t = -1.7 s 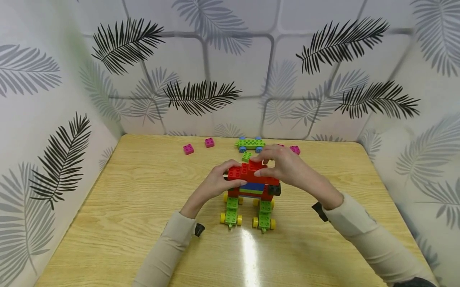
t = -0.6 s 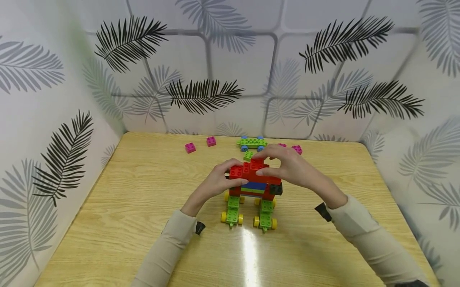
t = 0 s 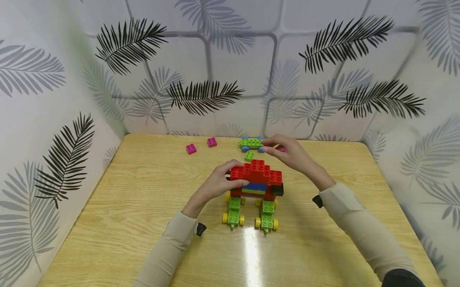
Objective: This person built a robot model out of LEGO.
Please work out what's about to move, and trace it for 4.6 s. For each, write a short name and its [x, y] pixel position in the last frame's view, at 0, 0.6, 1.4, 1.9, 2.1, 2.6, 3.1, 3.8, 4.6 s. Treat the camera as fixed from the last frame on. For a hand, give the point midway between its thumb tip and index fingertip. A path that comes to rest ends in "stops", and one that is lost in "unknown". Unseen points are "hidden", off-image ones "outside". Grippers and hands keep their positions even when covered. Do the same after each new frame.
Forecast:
LEGO robot model with wheeled legs: [254, 191] [255, 192] [255, 191] [254, 191] [255, 191] [249, 194] [246, 195] [245, 197] [244, 199]
small red square brick: [258, 165] [258, 165] [258, 165] [258, 165] [257, 166] [251, 169] [249, 172] [246, 174] [246, 176]
left hand: [248, 172] [248, 173] [249, 171] [252, 170] [253, 171] [247, 174] [245, 176] [242, 178] [241, 180]
right hand: [261, 147] [256, 149] [260, 152] [260, 154] [258, 158] [248, 171] [246, 174] [243, 175] [242, 176]

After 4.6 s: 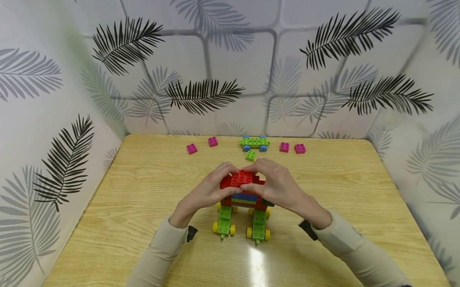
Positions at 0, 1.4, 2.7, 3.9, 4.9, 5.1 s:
small red square brick: [246, 177] [262, 172] [260, 175] hidden hidden hidden
pink square brick: [191, 149] [191, 149] [191, 149] [196, 156] [211, 179] [212, 182]
left hand: [242, 181] [242, 182] [222, 157] [203, 154] [218, 178] [220, 180]
right hand: [242, 178] [257, 172] [255, 159] [243, 179] stops

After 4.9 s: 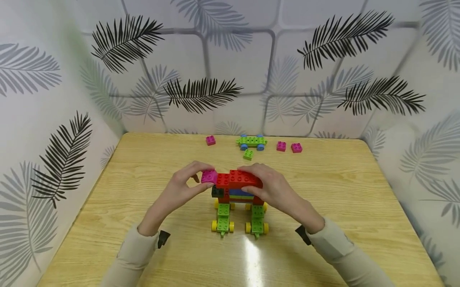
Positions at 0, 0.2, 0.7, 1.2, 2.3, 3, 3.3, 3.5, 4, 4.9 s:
pink square brick: [211, 140] [211, 140] [211, 140] [211, 140] [211, 140] [211, 140] [211, 141] [213, 142] [211, 148] [200, 158]
left hand: [216, 176] [218, 178] [223, 178] [223, 179] [224, 176] [209, 142] [215, 140] [219, 140] [217, 147] [207, 157]

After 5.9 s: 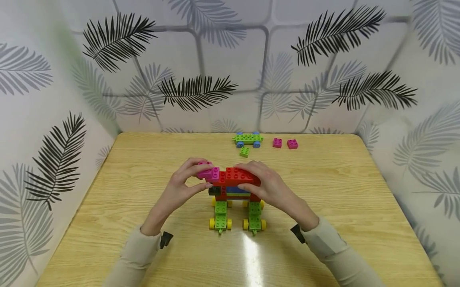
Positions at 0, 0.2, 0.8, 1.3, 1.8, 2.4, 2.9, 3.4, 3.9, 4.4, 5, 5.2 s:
pink square brick: [292, 143] [292, 143] [292, 143] [292, 143] [292, 143] [291, 145] [291, 145] [291, 150] [280, 153] [266, 172] stops
left hand: [214, 175] [215, 175] [215, 174] [216, 175] [231, 168] [241, 174] stops
right hand: [237, 175] [237, 174] [237, 174] [237, 175] [249, 159] [283, 145] [285, 144] [285, 148] [274, 151] [262, 171] [258, 172] [258, 172]

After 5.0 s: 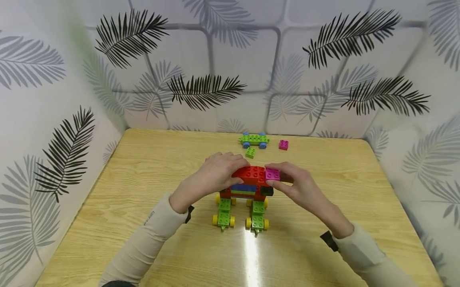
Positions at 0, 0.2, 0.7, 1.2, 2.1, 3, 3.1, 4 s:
pink square brick: [283, 144] [283, 144] [283, 144] [283, 144] [284, 151] [283, 166] [284, 169] [282, 171]
right hand: [266, 173] [265, 173] [265, 174] [281, 146] [280, 152] [279, 164] [278, 168] [274, 169]

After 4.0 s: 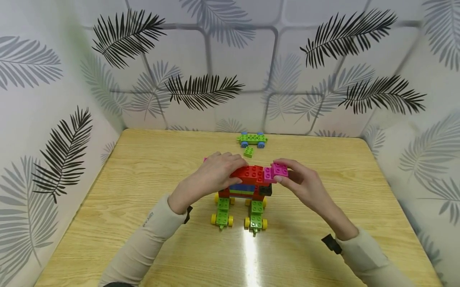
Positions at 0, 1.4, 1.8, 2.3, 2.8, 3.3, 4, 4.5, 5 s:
small red square brick: hidden [258, 169] [258, 169] [258, 169] [258, 168] [261, 165] [263, 143] [240, 164] [240, 166]
left hand: [246, 173] [235, 173] [230, 174] [228, 175] [230, 174] [231, 173] stops
right hand: [272, 169] [268, 170] [269, 167] [257, 166] [254, 168] [258, 163] [260, 144] [240, 165] [240, 168]

